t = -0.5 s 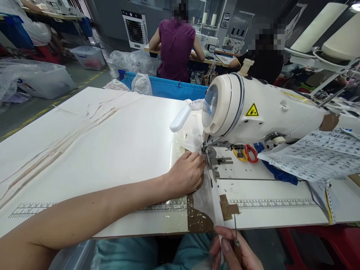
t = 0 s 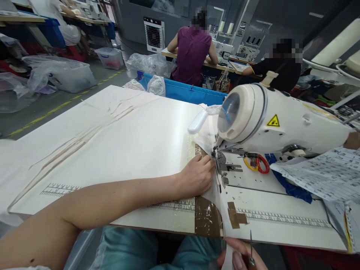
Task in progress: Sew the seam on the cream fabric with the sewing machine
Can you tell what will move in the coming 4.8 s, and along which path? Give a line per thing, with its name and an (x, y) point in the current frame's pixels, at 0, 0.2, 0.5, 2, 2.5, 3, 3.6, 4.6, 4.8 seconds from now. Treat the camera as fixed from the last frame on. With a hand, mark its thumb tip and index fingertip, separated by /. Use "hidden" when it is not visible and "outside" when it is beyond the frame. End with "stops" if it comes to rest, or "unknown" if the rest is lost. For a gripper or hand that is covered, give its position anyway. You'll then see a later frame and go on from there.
cream fabric piece with sewn trim: (213, 180) (214, 180) (204, 185) (181, 163) (175, 153) (175, 153) (173, 157) stops
wooden-handled awl: hidden hidden (235, 235) hidden (249, 197) (249, 197) hidden hidden hidden
red and yellow scissors: (256, 163) (256, 163) (256, 163) (250, 163) (235, 166) stops
left hand: (213, 177)/(211, 170) (212, 175)/(210, 170) (210, 168)/(207, 169) (181, 138)/(187, 136) (162, 143)/(159, 132) (164, 144)/(164, 139) (164, 147)/(165, 138) stops

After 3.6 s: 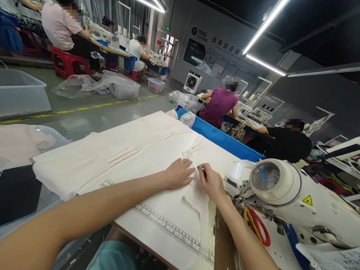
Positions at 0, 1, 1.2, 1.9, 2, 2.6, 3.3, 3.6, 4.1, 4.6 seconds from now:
cream fabric piece with sewn trim: (198, 191) (196, 190) (196, 192) (197, 193) (197, 194) (196, 196) (198, 198) stops
small metal blade: (199, 168) (194, 164) (196, 166) (202, 173) (202, 173) (201, 174) (205, 179) (204, 179) (208, 186) (207, 183)
left hand: (192, 178)/(193, 170) (192, 178)/(192, 170) (193, 178)/(191, 170) (192, 179)/(195, 174) (192, 180)/(195, 174) (192, 181)/(196, 175) (198, 185)/(200, 181) (198, 188)/(200, 182) (198, 188)/(201, 182) (199, 192)/(204, 185)
right hand: (201, 169)/(200, 170) (195, 165)/(194, 164) (196, 167)/(196, 165) (205, 174)/(201, 173) (205, 173)/(201, 172) (204, 176)/(200, 175) (208, 180)/(205, 179) (207, 181)/(204, 179) (213, 187)/(208, 186) (211, 185)/(207, 182)

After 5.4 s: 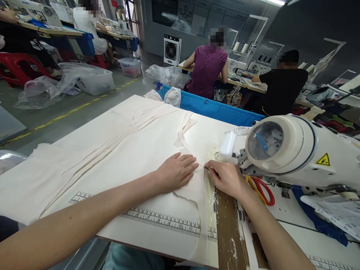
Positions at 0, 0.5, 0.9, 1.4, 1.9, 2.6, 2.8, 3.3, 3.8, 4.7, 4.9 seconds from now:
cream fabric piece with sewn trim: (195, 184) (196, 184) (194, 178) (196, 177) (194, 177) (198, 183) (198, 184) (198, 186) (200, 170) (200, 176) (200, 176)
small metal blade: (206, 167) (209, 166) (286, 202) (279, 200) stops
left hand: (193, 174)/(198, 166) (192, 173)/(198, 165) (193, 160)/(197, 159) (192, 153)/(193, 159) (202, 151)/(200, 148) (208, 161)/(206, 152) (207, 160)/(204, 150) (208, 162)/(206, 152) (200, 158)/(194, 142) (203, 157)/(202, 154) (200, 149)/(199, 154)
right hand: (211, 168)/(206, 168) (214, 173)/(207, 168) (290, 213)/(284, 203) (239, 197)/(229, 184) (210, 165)/(205, 166) (210, 166)/(205, 171) (210, 169)/(205, 168) (213, 170)/(209, 174) (194, 196)/(189, 202) outside outside

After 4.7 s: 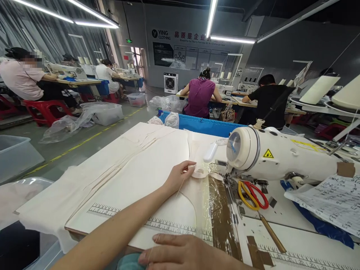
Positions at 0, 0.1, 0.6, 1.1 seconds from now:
left hand: (195, 167)/(196, 165) (192, 160)/(193, 165) (168, 146)/(172, 151) (147, 140)/(145, 134)
right hand: outside outside (201, 176)/(198, 178) (203, 169)/(207, 178)

